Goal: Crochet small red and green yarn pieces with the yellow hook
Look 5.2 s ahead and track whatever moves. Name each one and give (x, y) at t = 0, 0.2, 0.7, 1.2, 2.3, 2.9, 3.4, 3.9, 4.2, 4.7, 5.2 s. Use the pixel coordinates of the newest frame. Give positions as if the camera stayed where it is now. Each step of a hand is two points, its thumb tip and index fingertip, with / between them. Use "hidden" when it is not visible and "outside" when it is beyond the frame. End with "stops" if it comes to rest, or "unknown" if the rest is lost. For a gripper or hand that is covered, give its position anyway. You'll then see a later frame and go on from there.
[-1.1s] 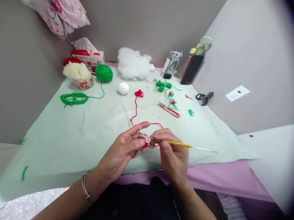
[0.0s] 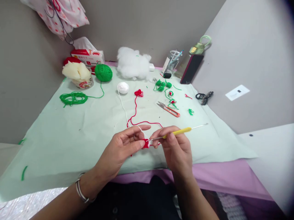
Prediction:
yellow crochet hook: (179, 132) (185, 139) (187, 145) (184, 140) (178, 132) (173, 139) (177, 150) (174, 143) (174, 140) (175, 139) (180, 133)
red and white crochet piece: (147, 144) (146, 144) (146, 142) (147, 143) (148, 143) (149, 144) (147, 141) (146, 137) (146, 138) (146, 138) (145, 141)
left hand: (148, 140)/(151, 126) (147, 140)/(149, 126) (147, 141)/(149, 126) (150, 143)/(150, 127) (149, 143)/(149, 126) (149, 142)/(149, 129) (150, 141)/(148, 125) (147, 135)/(148, 127) (148, 134)/(147, 123) (148, 136)/(146, 122) (146, 136)/(146, 121)
right hand: (169, 132)/(161, 136) (168, 138)/(160, 138) (166, 141)/(157, 141) (169, 138)/(160, 139) (168, 131)/(160, 135) (150, 140)/(152, 140) (151, 139)/(150, 140) (149, 136)/(152, 135) (153, 134)/(151, 133) (155, 135)/(152, 134) (166, 133)/(157, 135)

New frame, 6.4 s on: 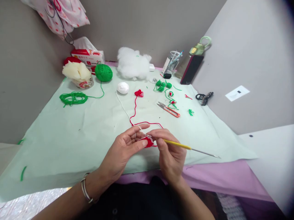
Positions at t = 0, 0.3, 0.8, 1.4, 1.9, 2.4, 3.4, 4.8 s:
yellow crochet hook: (179, 145) (185, 145) (177, 134) (184, 164) (188, 156) (176, 160) (182, 163) (185, 140)
right hand: (158, 137)/(150, 136) (158, 140)/(150, 136) (163, 133)/(156, 135) (159, 149)/(149, 147) (163, 144)/(154, 142) (157, 142)/(150, 139) (158, 148)/(148, 144) (169, 136)/(162, 138)

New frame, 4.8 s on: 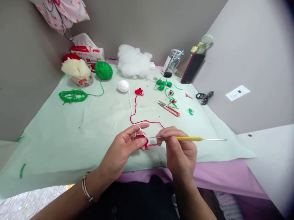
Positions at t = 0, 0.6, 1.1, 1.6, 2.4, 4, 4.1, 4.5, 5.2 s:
yellow crochet hook: (187, 139) (187, 140) (188, 142) (180, 168) (179, 130) hidden (165, 174) (168, 171) (182, 156)
left hand: (150, 136)/(150, 126) (150, 136)/(147, 137) (152, 137)/(147, 138) (151, 138)/(145, 137) (150, 136)/(149, 124) (146, 136)/(148, 122) (145, 137)/(148, 124) (144, 131)/(148, 122) (149, 137)/(149, 122)
right hand: (170, 135)/(163, 136) (169, 137)/(161, 137) (167, 137)/(161, 138) (157, 148)/(149, 142) (168, 131)/(160, 135) unknown

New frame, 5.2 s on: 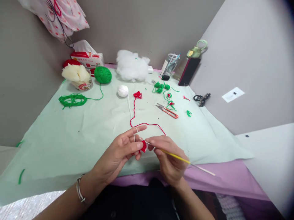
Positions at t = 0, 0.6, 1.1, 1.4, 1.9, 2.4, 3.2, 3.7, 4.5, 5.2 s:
yellow crochet hook: (178, 158) (160, 172) (176, 136) (182, 141) (183, 142) (185, 141) (164, 146) (159, 136) (149, 137) (145, 121)
red and white crochet piece: (144, 146) (145, 145) (147, 144) (144, 146) (143, 142) (140, 139) (139, 131) (140, 121) (133, 121) (128, 109)
orange thread snips: (168, 111) (168, 111) (168, 111) (168, 111) (168, 111) (168, 111) (168, 111) (168, 111) (168, 111) (158, 116)
small red, white and green crocheted ball: (171, 104) (171, 104) (171, 104) (171, 104) (171, 104) (171, 104) (171, 104) (171, 104) (171, 104) (163, 131)
left hand: (147, 140)/(148, 125) (149, 138)/(150, 126) (150, 141)/(151, 127) (148, 140)/(148, 126) (147, 138)/(147, 127) (147, 136)/(147, 128) (145, 123)/(140, 128) (144, 115)/(138, 119) (136, 116)/(128, 122) (130, 104)/(123, 111)
right hand: (155, 148)/(150, 144) (152, 147)/(144, 143) (161, 136)/(155, 136) (164, 141)/(155, 141) (162, 140)/(154, 140) (162, 138)/(154, 136) (145, 134)/(142, 129) (142, 122)/(139, 112) (143, 117)/(141, 124) (161, 109)/(153, 116)

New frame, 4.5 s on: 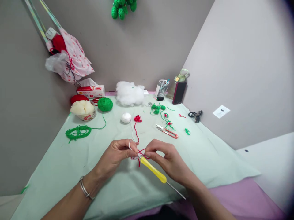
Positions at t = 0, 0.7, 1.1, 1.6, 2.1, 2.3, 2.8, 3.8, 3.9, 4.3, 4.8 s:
yellow crochet hook: (155, 172) (149, 154) (148, 153) (147, 154) (149, 147) (147, 145) (141, 140) (144, 144) (144, 144) (142, 143) (134, 140)
red and white crochet piece: (138, 155) (133, 143) (133, 142) (132, 142) (135, 140) (134, 139) (124, 135) (127, 140) (127, 140) (127, 140) (118, 135)
orange thread snips: (168, 132) (159, 141) (146, 145) (145, 143) (145, 139) (142, 138) (165, 182) (149, 219) (149, 219) (150, 218) (176, 112)
small red, white and green crocheted ball: (169, 123) (167, 157) (160, 170) (149, 193) (149, 193) (149, 193) (149, 193) hidden hidden hidden (175, 118)
left hand: (141, 152)/(134, 156) (135, 140)/(129, 146) (135, 139)/(129, 145) (134, 140)/(127, 144) (135, 139)/(130, 141) (134, 138)/(128, 141) (125, 129)/(121, 133) (128, 134)/(124, 136) (128, 134)/(124, 136) (129, 134)/(123, 136) (120, 127)/(115, 133)
right hand: (147, 148)/(146, 155) (161, 135)/(155, 142) (146, 142)/(141, 155) (146, 141)/(144, 155) (145, 138)/(143, 151) (143, 138)/(141, 151) (157, 188)/(159, 182) (147, 208)/(147, 208) (148, 207)/(147, 207) (149, 208)/(147, 206) (174, 115)/(173, 114)

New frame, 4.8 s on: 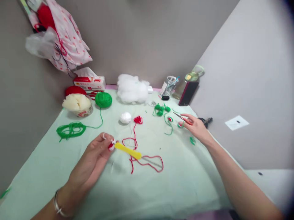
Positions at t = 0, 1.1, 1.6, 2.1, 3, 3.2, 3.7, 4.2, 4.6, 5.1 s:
yellow crochet hook: (131, 153) (184, 216) (177, 202) (183, 201) (173, 201) (174, 188) (179, 187) (196, 219) outside outside
red and white crochet piece: (112, 145) (150, 201) (143, 194) (145, 191) (138, 182) (140, 185) (142, 189) (141, 191) (142, 191) (140, 184)
orange thread snips: (183, 118) (188, 151) stops
small red, white and green crocheted ball: (181, 125) (188, 141) stops
left hand: (114, 136)/(109, 141) (153, 198)/(147, 169) (146, 191)/(141, 162) (148, 187)/(143, 158) (139, 176)/(139, 160) (139, 181)/(140, 161) (143, 185)/(143, 164) (142, 187)/(139, 165) (144, 189)/(139, 162) (141, 183)/(142, 165)
right hand: (180, 121)/(179, 118) (151, 196)/(150, 195) (152, 194)/(148, 191) (152, 189)/(148, 192) (149, 186)/(146, 184) (158, 182)/(152, 178) (161, 182)/(153, 183) (163, 199)/(151, 206) (149, 202)/(140, 210) (157, 198)/(149, 200)

